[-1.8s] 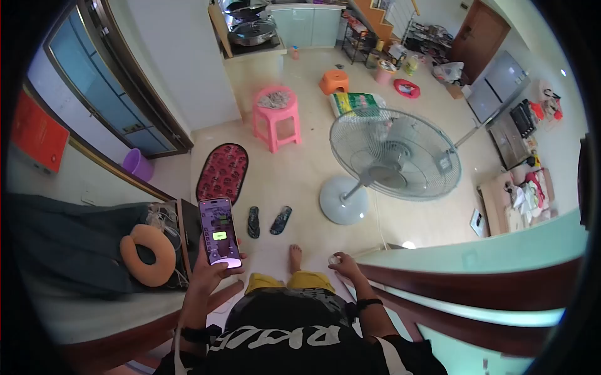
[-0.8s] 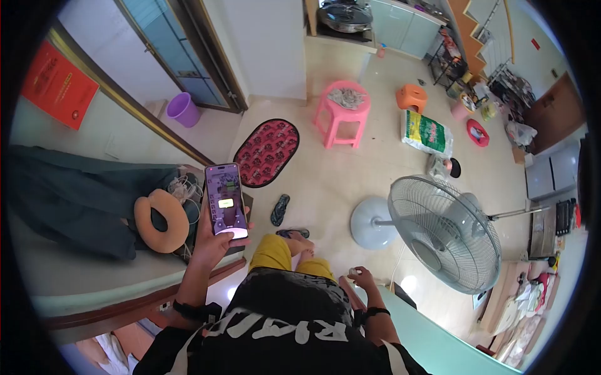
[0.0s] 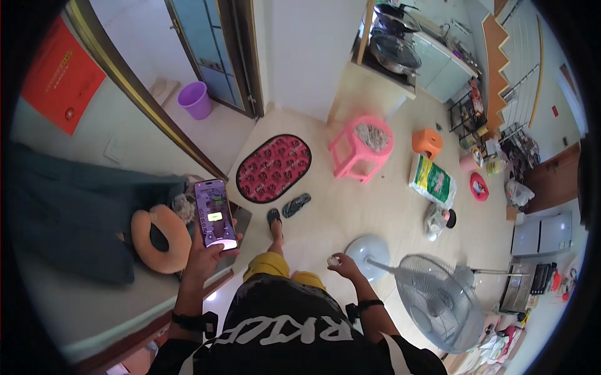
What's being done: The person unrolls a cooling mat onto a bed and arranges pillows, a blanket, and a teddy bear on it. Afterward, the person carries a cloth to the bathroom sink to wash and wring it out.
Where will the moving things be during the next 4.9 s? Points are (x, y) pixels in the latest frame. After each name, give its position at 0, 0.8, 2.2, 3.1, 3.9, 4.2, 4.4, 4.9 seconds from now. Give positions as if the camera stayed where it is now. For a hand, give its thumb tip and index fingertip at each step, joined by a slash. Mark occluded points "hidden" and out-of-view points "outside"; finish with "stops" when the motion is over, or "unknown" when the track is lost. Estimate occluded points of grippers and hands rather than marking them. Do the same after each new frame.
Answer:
smartphone: (215, 216) (219, 162) (258, 134) (407, 105) (499, 159) (514, 178) (518, 198) (528, 235)
small crumpled white tissue: (333, 262) (351, 209) (384, 154) (416, 204) (444, 244) (457, 252) (450, 264) (465, 297)
left hand: (224, 244)/(209, 206) (220, 182)/(218, 160) (246, 136)/(260, 129) (407, 116)/(407, 111) (497, 158)/(499, 162) (512, 174)/(513, 181) (517, 194)/(518, 201) (528, 234)/(527, 235)
right hand: (328, 265)/(334, 254) (345, 212)/(351, 206) (381, 157)/(382, 153) (413, 201)/(415, 204) (444, 236)/(442, 243) (458, 243)/(455, 252) (453, 256)/(447, 264) (469, 290)/(463, 296)

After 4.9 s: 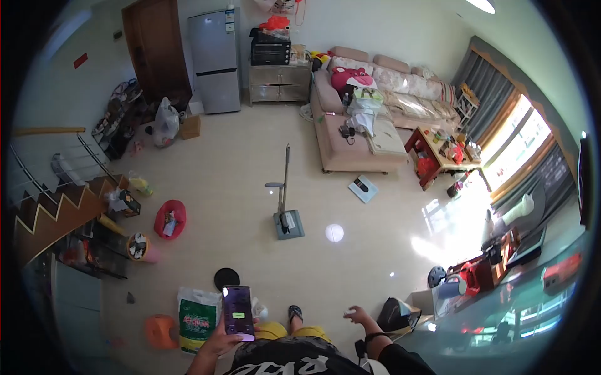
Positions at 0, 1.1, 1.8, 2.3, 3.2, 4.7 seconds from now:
smartphone: (239, 313) (149, 183) (109, 200) (107, 200) (125, 213) (313, 338)
small crumpled white tissue: (350, 312) (218, 183) (157, 183) hidden hidden hidden
left hand: (245, 336)/(238, 303) (156, 181)/(149, 185) (116, 191)/(110, 203) (112, 185)/(109, 204) (125, 193)/(127, 221) (294, 318)/(316, 343)
right hand: (341, 315)/(347, 309) (217, 187)/(217, 183) (157, 185)/(155, 185) (152, 188)/(152, 188) (140, 212)/(141, 207) (210, 321)/(208, 316)

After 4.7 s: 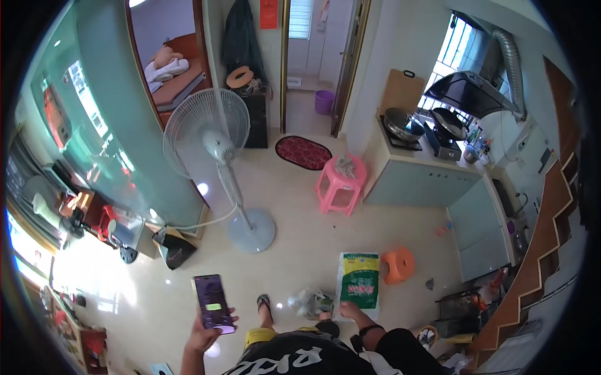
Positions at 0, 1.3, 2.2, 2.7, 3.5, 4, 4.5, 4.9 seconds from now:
smartphone: (213, 305) (303, 98) (303, 87) (300, 81) (313, 82) (316, 78) (293, 64) (276, 63)
grey cleaning cloth: (346, 167) (346, 167) (346, 167) (346, 167) (347, 169) (344, 168) (336, 137) (327, 111)
left hand: (225, 331)/(214, 297) (303, 102)/(303, 99) (305, 85)/(301, 89) (301, 79)/(299, 84) (311, 79)/(312, 84) (315, 76)/(315, 81) (292, 63)/(294, 66) (276, 61)/(276, 65)
right hand: (337, 306)/(339, 310) (350, 175)/(352, 177) (336, 169)/(344, 173) (347, 178)/(349, 181) (338, 160)/(342, 168) (347, 166)/(348, 170) (343, 127)/(341, 130) (334, 101)/(334, 102)

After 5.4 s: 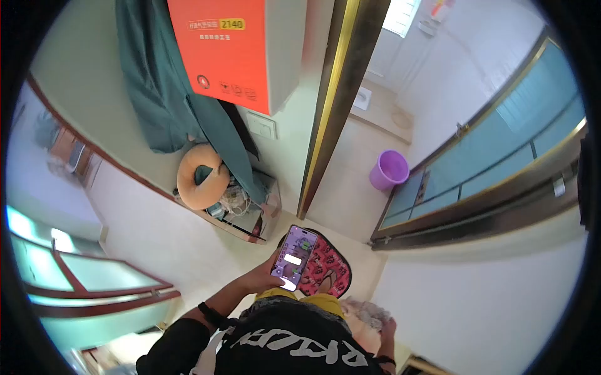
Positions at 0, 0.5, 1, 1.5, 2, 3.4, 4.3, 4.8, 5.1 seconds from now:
smartphone: (294, 258) (309, 255) (261, 245) (246, 243) (243, 227) hidden hidden hidden hidden
grey cleaning cloth: (368, 315) (389, 280) (391, 220) (405, 199) (398, 188) (382, 76) (292, 81) (288, 106) (292, 111)
left hand: (287, 282)/(290, 247) (320, 279)/(304, 244) (251, 248)/(261, 238) (241, 248)/(244, 240) (239, 232)/(240, 225) (335, 238)/(328, 239) (323, 43)/(321, 51) (289, 99)/(277, 100) (282, 102)/(272, 103)
right hand: (380, 315)/(382, 314) (394, 273)/(396, 270) (404, 217)/(403, 213) (409, 193)/(408, 191) (406, 181)/(406, 178) (388, 62)/(383, 60) (297, 69)/(285, 67) (267, 77)/(263, 74) (258, 81)/(256, 78)

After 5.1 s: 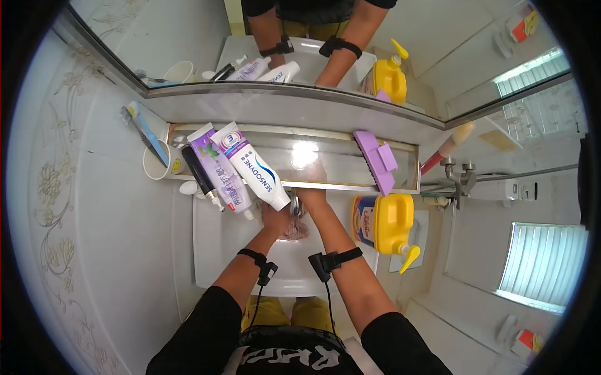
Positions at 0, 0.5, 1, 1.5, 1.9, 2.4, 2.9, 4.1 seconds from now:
grey cleaning cloth: (295, 228) (292, 228) (302, 215) (279, 228) (278, 229) (290, 232) (289, 226) (287, 227)
left hand: (294, 213)/(286, 196) (292, 200)/(290, 194) (287, 201)/(297, 201) (274, 203)/(272, 203) (282, 207)/(285, 208) (284, 208)/(291, 209) (284, 207)/(291, 206) (275, 204)/(288, 209)
right hand: (286, 168)/(301, 153) (304, 197)/(300, 195) (285, 204)/(285, 198) (285, 211)/(291, 207) (286, 215)/(288, 221) (297, 209)/(294, 213) (293, 211)/(291, 214) (278, 228)/(281, 229)

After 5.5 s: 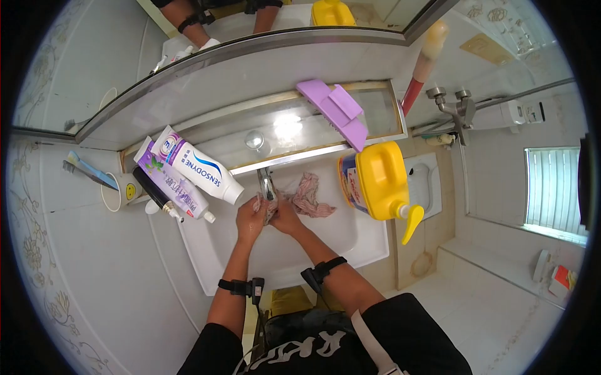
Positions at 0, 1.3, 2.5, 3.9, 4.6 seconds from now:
grey cleaning cloth: (299, 200) (293, 198) (298, 202) (275, 216) (266, 208)
left hand: (263, 197)/(260, 196) (271, 204)/(268, 195) (251, 196)/(271, 185) (253, 191)/(251, 180) (248, 205)/(246, 198)
right hand: (268, 214)/(268, 191) (306, 174)/(306, 167) (260, 233)/(257, 225) (304, 209)/(301, 210) (283, 180)/(282, 178)

